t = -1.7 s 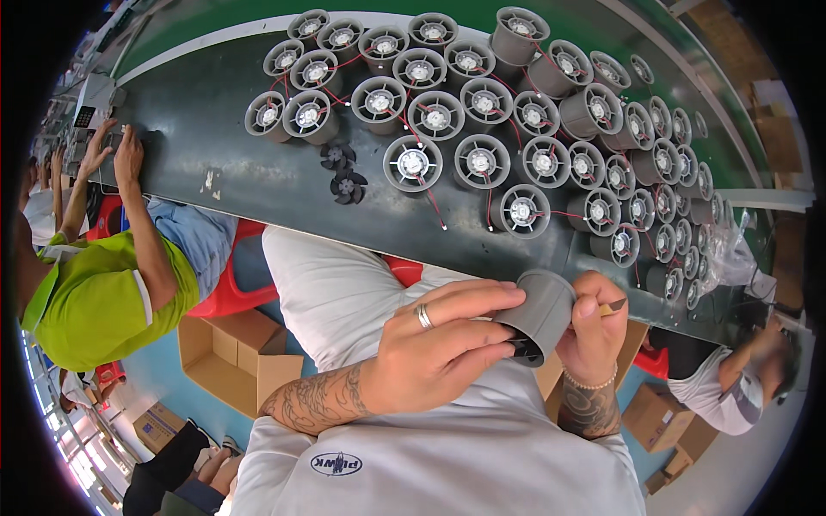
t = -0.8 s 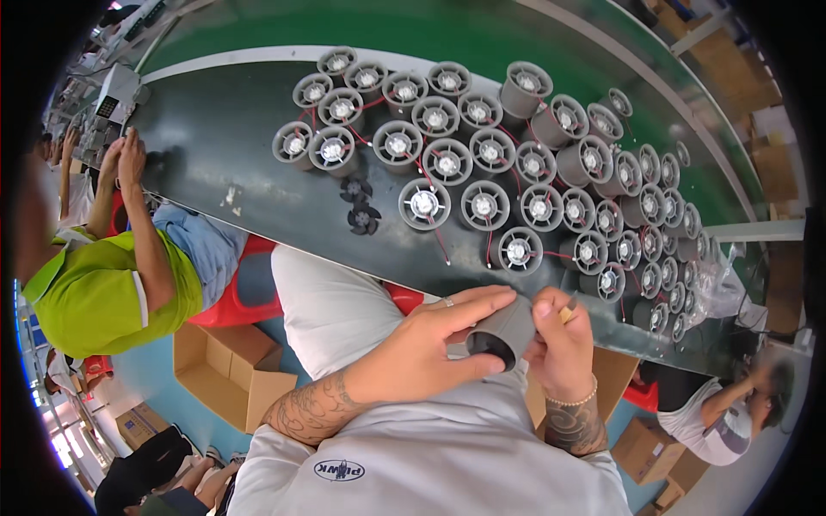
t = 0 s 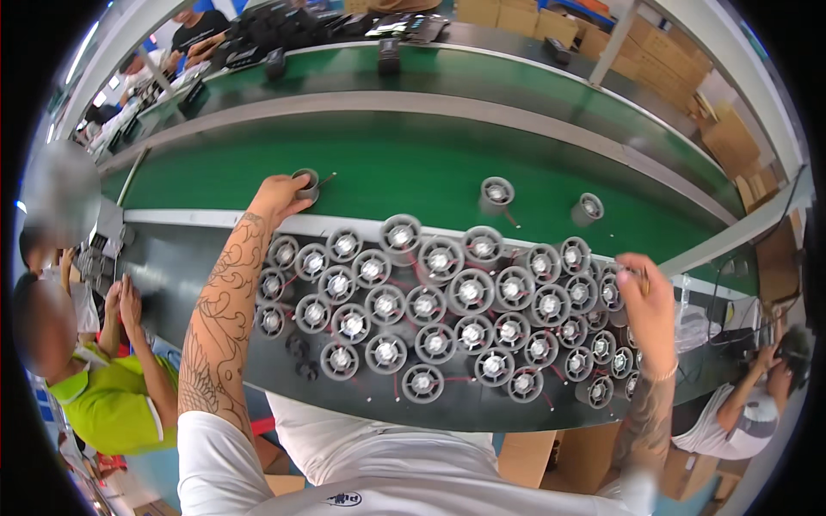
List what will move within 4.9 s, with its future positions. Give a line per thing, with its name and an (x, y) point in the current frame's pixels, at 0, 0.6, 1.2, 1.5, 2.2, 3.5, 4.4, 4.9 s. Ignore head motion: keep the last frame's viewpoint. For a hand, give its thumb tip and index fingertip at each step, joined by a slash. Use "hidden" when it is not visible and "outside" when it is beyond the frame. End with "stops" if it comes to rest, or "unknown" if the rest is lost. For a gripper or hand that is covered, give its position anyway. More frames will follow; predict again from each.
gray cylindrical fan housing: (305, 184) (294, 159) (294, 159) (294, 159) (294, 159) hidden hidden hidden
gray cylindrical fan housing: (497, 196) (491, 188) (210, 225) (213, 329) (221, 316) stops
gray cylindrical fan housing: (587, 209) (575, 201) (580, 399) (436, 425) (460, 413) hidden (370, 431) (370, 431)
black fan impeller: (307, 369) (307, 369) (307, 369) (307, 369) (309, 367) (374, 429) (340, 454) (343, 467)
small yellow-handled knife: hidden hidden hidden hidden hidden (432, 436) (369, 454) (361, 464)
left hand: (301, 176)/(302, 182) (485, 206)/(496, 173) (222, 219)/(204, 204) (231, 327)/(208, 312) (322, 375)/(304, 356) (355, 448)/(360, 398) (356, 483)/(334, 421) (360, 502)/(334, 435)
right hand: (622, 274)/(618, 263) (576, 207)/(589, 196) (597, 424)/(613, 359) (461, 450)/(447, 406) (472, 429)/(482, 391) (395, 424)/(397, 420) (369, 453)/(359, 436) (365, 478)/(339, 437)

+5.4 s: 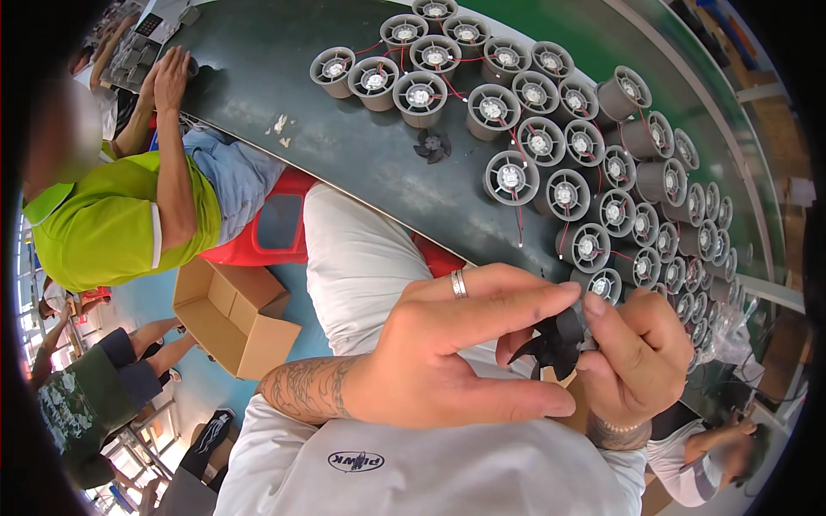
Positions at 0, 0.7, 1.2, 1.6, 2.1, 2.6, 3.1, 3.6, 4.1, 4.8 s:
black fan impeller: (555, 343) (559, 347) (565, 340) (568, 335) (552, 308) (560, 312) (558, 329) (560, 344) (546, 355) (544, 357)
small yellow-handled knife: (589, 343) (595, 341) (600, 340) (596, 343) (591, 346) (586, 350) (618, 352) (615, 359) (608, 365) (609, 368)
left hand: (535, 414)/(567, 285) (539, 420)/(576, 295) (544, 414)/(583, 295) (547, 404)/(579, 290) (545, 371)/(567, 258) (553, 377)/(574, 302) (555, 388)/(578, 316) (562, 383)/(586, 323) (562, 379)/(566, 328) (558, 386)/(563, 338)
right hand: (551, 367)/(588, 297) (554, 378)/(598, 298) (561, 365)/(597, 300) (564, 356)/(598, 304) (605, 342)/(632, 301) (574, 357)/(596, 322) (577, 359)/(585, 341) (577, 367)/(578, 359) (569, 366)/(570, 363) (571, 376)/(570, 369)

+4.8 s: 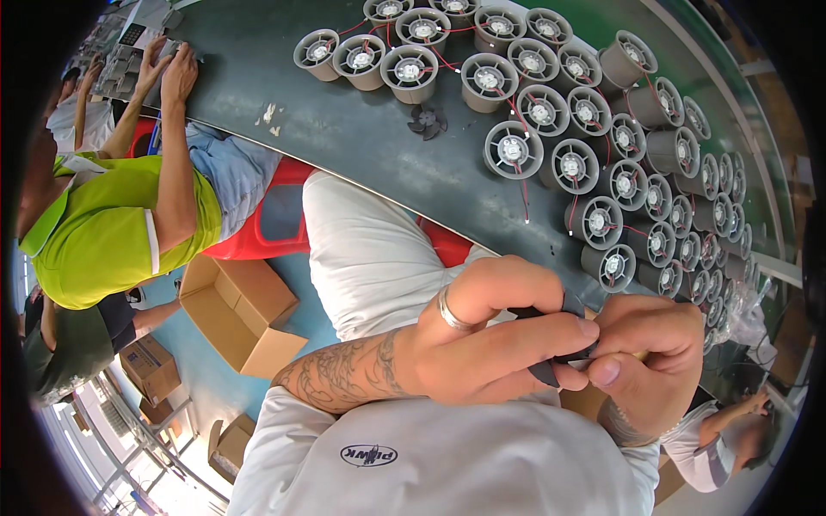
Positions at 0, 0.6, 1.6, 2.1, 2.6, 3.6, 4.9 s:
black fan impeller: (555, 342) (542, 346) (535, 355) (539, 371) (538, 309) (520, 299) (539, 349)
small yellow-handled knife: (626, 356) (620, 358) (566, 374) (564, 389) (649, 301) (631, 306) hidden
left hand: (571, 375)/(575, 323) (573, 370)/(565, 326) (564, 379)/(555, 345) (555, 396)/(546, 365) (543, 363)/(551, 292) (530, 331)/(537, 283) (520, 308)/(527, 314)
right hand: (584, 365)/(583, 357) (577, 362)/(576, 351) (569, 372)/(567, 361) (563, 386)/(562, 375) (634, 313)/(621, 304) (571, 304)/(578, 287) (570, 332)/(556, 309)

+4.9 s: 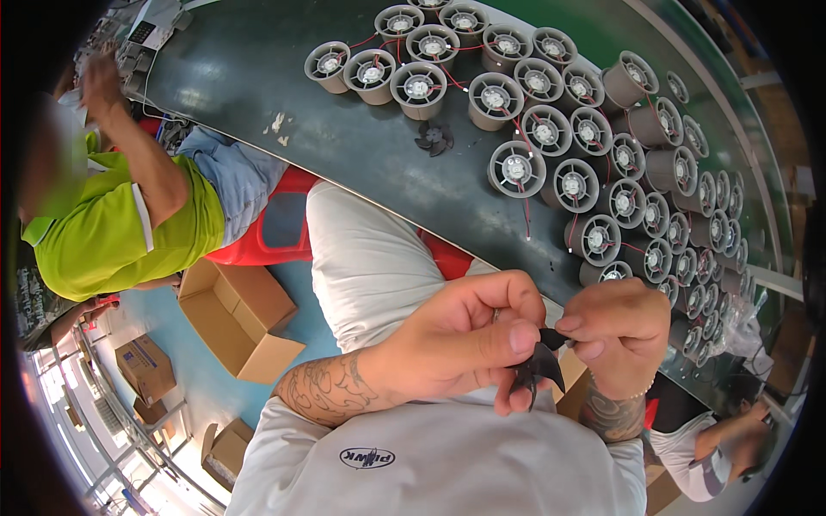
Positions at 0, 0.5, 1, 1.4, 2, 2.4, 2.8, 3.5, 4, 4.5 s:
black fan impeller: (539, 361) (497, 301) (431, 269) (420, 237) (422, 234) (433, 226) (433, 229) (398, 261) (438, 229) (550, 224)
small yellow-handled knife: hidden (734, 245) (659, 81) (587, 7) outside (723, 140) (733, 100) (518, 15) (591, 131) (615, 248)
gray cylindrical fan housing: (674, 88) (674, 88) (652, 67) (569, 21) (566, 32) stops
gray cylindrical fan housing: hidden hidden hidden hidden hidden (710, 146) (715, 96) (511, 29) stops
left hand: (522, 322)/(528, 328) (474, 294)/(505, 272) (414, 263)/(432, 253) (401, 231)/(417, 220) (404, 226)/(419, 217) (415, 213)/(426, 207) (418, 221)/(431, 215) (381, 253)/(397, 246) (440, 241)/(435, 197) (519, 269)/(529, 197)
right hand: (569, 345)/(556, 323) (714, 223)/(708, 204) (654, 76)/(663, 62) (592, 38)/(588, 12) (633, 17)/outside (716, 148)/(722, 133) (722, 110)/(726, 99) (538, 41)/(526, 8) (550, 153)/(538, 121) (575, 237)/(571, 234)

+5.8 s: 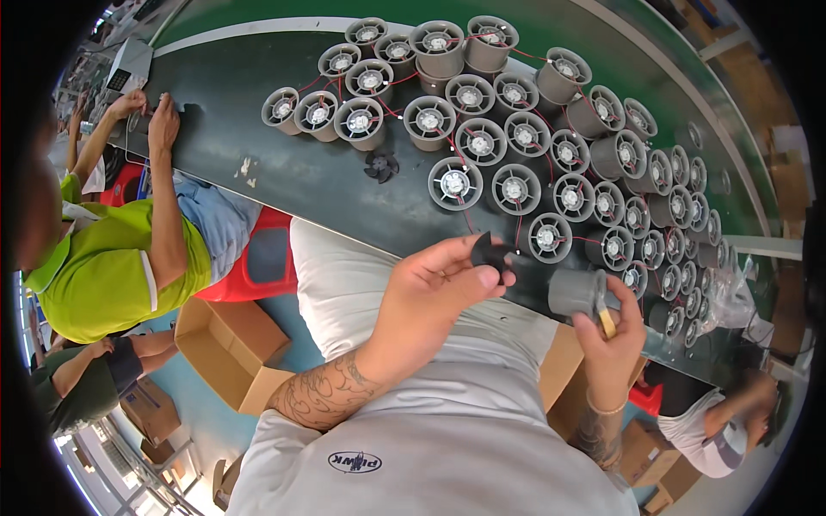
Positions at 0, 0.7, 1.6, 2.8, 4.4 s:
gray cylindrical fan housing: (578, 294) (538, 289) (521, 292) (438, 2) outside
black fan impeller: (492, 258) (535, 326) hidden hidden hidden
small yellow-handled knife: (607, 321) hidden hidden (650, 91) (615, 333)
gray cylindrical fan housing: (692, 134) (692, 134) (692, 134) (648, 92) (418, 206)
left hand: (482, 276)/(495, 245) (499, 330)/(501, 313) (500, 329)/(509, 253) outside (406, 244)/(402, 217)
right hand: (571, 313)/(601, 274) (594, 286)/(554, 263) (580, 292)/(550, 276) (649, 103)/(658, 91) (603, 344)/(624, 282)

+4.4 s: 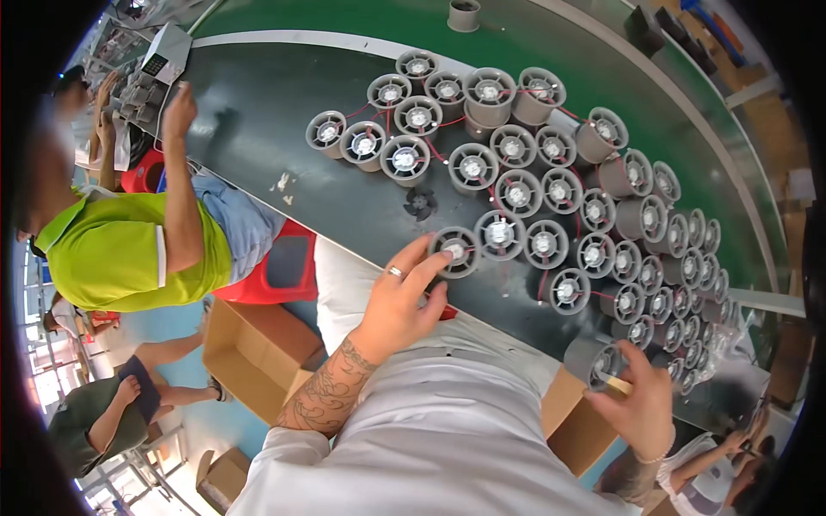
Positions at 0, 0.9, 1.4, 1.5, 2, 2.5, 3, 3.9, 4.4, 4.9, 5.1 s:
black fan impeller: (419, 204) (407, 236) (398, 256) (420, 275) (471, 328) (474, 348) (483, 367) (490, 381) (492, 394) (489, 411) (487, 414)
small yellow-handled knife: (616, 383) hidden hidden hidden (523, 344) (517, 364) (509, 382) (534, 390) hidden hidden hidden
gray cylindrical fan housing: (594, 361) (582, 330) stops
left hand: (436, 282)/(437, 258) (408, 248)/(413, 217) (391, 250)/(403, 236) (408, 272)/(421, 257) (461, 331)/(467, 308) (478, 382)/(468, 345) (491, 396)/(473, 370) (498, 407)/(473, 390) (498, 418)/(468, 406) (494, 430)/(468, 424) (493, 436)/(464, 426)
right hand: (603, 391)/(630, 338) (599, 377)/(604, 361) (524, 376)/(518, 366) (536, 356)/(523, 353) (493, 342)/(492, 314) (520, 367)/(511, 360) (502, 383)/(503, 385) (505, 396)/(509, 403) (507, 411)/(517, 414) (504, 426)/(512, 424) (506, 430)/(514, 428)

